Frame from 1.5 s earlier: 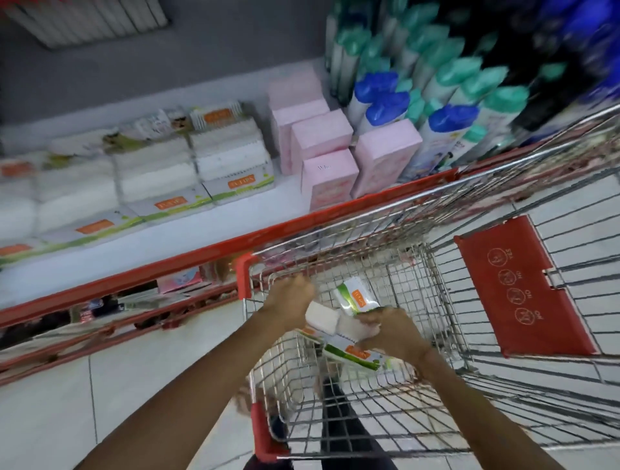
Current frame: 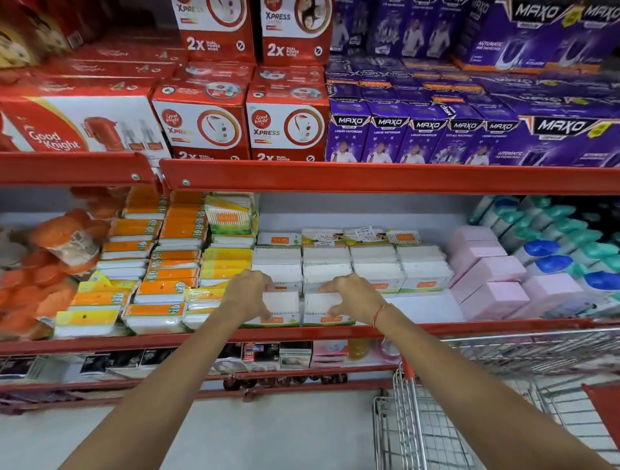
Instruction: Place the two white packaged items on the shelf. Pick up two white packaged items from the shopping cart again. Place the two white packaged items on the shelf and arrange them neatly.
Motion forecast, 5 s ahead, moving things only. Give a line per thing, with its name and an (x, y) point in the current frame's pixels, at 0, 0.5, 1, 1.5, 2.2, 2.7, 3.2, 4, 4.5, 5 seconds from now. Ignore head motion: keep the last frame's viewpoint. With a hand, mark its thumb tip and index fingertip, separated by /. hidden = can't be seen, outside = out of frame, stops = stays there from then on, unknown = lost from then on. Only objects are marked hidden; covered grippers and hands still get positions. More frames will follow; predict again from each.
white cotton swab pack with orange label: (325, 308) (323, 308) (325, 308) (304, 310) (304, 310) (304, 310) (304, 310) (304, 310) (304, 310) (320, 306)
white cotton swab pack with orange label: (478, 424) (478, 424) (478, 424) (478, 424) (485, 437) (475, 434) (483, 399) (396, 303) (391, 305) (388, 305)
white cotton swab pack with orange label: outside outside outside outside outside outside (522, 420) (445, 302) (434, 303) (439, 304)
left hand: (272, 317)/(269, 284) (273, 321)/(271, 288) (353, 300)/(349, 290) (471, 375)/(469, 372) (488, 415)/(488, 407) (464, 409)/(471, 403) (466, 393)/(472, 379) (395, 310)/(387, 279) (390, 315)/(383, 281) (285, 315)/(283, 328)
right hand: (329, 314)/(323, 286) (327, 312)/(321, 285) (374, 312)/(371, 305) (486, 399)/(483, 401) outside outside/(509, 464) (531, 441)/(522, 410) (461, 308)/(441, 282) (443, 315)/(428, 284) (352, 319)/(347, 324)

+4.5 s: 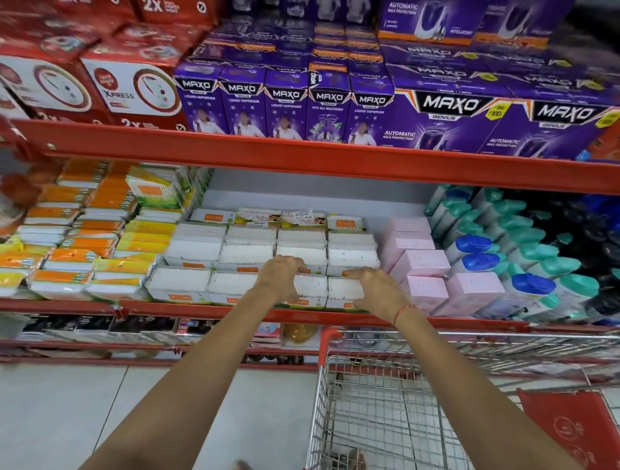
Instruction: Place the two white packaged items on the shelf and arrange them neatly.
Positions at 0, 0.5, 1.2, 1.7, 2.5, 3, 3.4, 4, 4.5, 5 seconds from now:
white cotton swab pack with orange label: (178, 284) (178, 285) (185, 276) (182, 275) (184, 275) (184, 275) (171, 272) (186, 277) stops
white cotton swab pack with orange label: (233, 288) (244, 286) (252, 279) (248, 279) (242, 278) stops
white cotton swab pack with orange label: (347, 293) (352, 294) (352, 294) (352, 294) (356, 286) (355, 281) (350, 280) stops
left hand: (299, 301)/(302, 266) (186, 292)/(190, 305) (184, 271)/(185, 282) (214, 284)/(216, 297) (306, 278)/(299, 288) (306, 276)/(297, 291) (205, 241)/(211, 232) (208, 244)/(209, 231) (211, 243)/(210, 227) (321, 241)/(316, 220)
right hand: (354, 305)/(348, 273) (249, 302)/(252, 306) (238, 281)/(247, 284) (256, 292)/(261, 295) (353, 284)/(351, 288) (355, 284)/(348, 294) (274, 239)/(275, 232) (221, 243)/(237, 222) (220, 241)/(240, 219) (348, 238)/(359, 220)

